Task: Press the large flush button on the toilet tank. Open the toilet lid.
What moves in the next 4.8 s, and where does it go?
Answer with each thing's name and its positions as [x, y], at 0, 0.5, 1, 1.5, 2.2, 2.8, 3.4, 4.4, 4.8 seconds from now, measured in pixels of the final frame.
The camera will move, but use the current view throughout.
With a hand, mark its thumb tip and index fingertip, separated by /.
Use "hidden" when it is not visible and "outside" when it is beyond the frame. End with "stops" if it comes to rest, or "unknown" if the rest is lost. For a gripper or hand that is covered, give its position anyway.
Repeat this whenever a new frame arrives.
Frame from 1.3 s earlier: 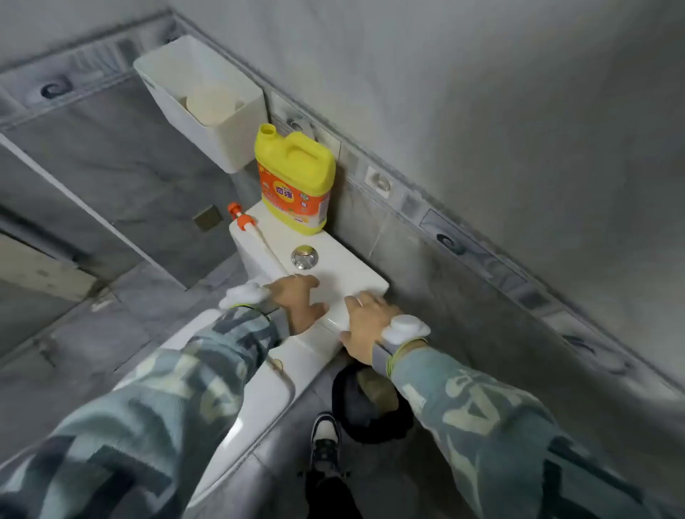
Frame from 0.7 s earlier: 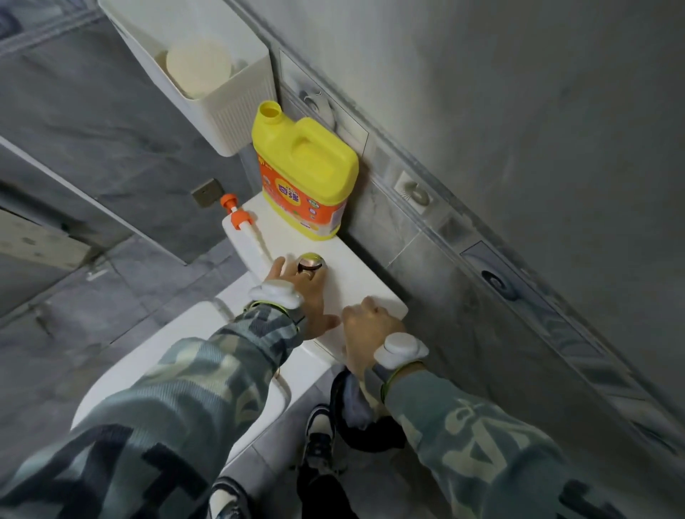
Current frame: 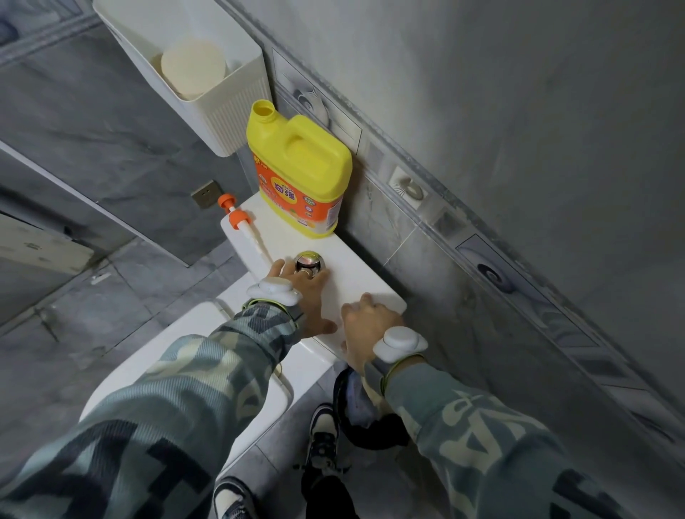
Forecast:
left hand: [341, 326]/[328, 268] [341, 326]/[329, 268] [341, 323]/[328, 269] [341, 323]/[327, 269] [342, 321]/[327, 271] [344, 320]/[327, 271] [343, 321]/[327, 270] [260, 332]/[257, 322] [114, 489]/[118, 493]
right hand: [347, 332]/[353, 314] [347, 335]/[353, 310] [349, 335]/[354, 311] [347, 333]/[354, 311] [343, 330]/[353, 311] [344, 330]/[353, 312] [344, 330]/[353, 310] [280, 340]/[285, 330] [172, 449]/[183, 450]

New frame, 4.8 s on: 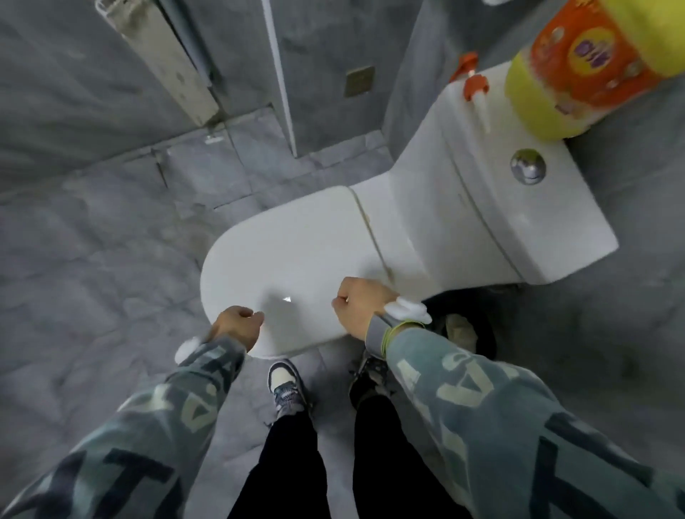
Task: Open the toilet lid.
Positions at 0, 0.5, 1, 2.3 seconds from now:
white toilet lid: [291, 268] [286, 272] [291, 274] [446, 212]
left hand: [263, 314]/[258, 320] [243, 327]/[242, 336] [238, 327]/[234, 334] [488, 313]/[486, 296]
right hand: [337, 297]/[339, 303] [275, 354]/[284, 354] [274, 340]/[281, 338] [546, 201]/[538, 182]

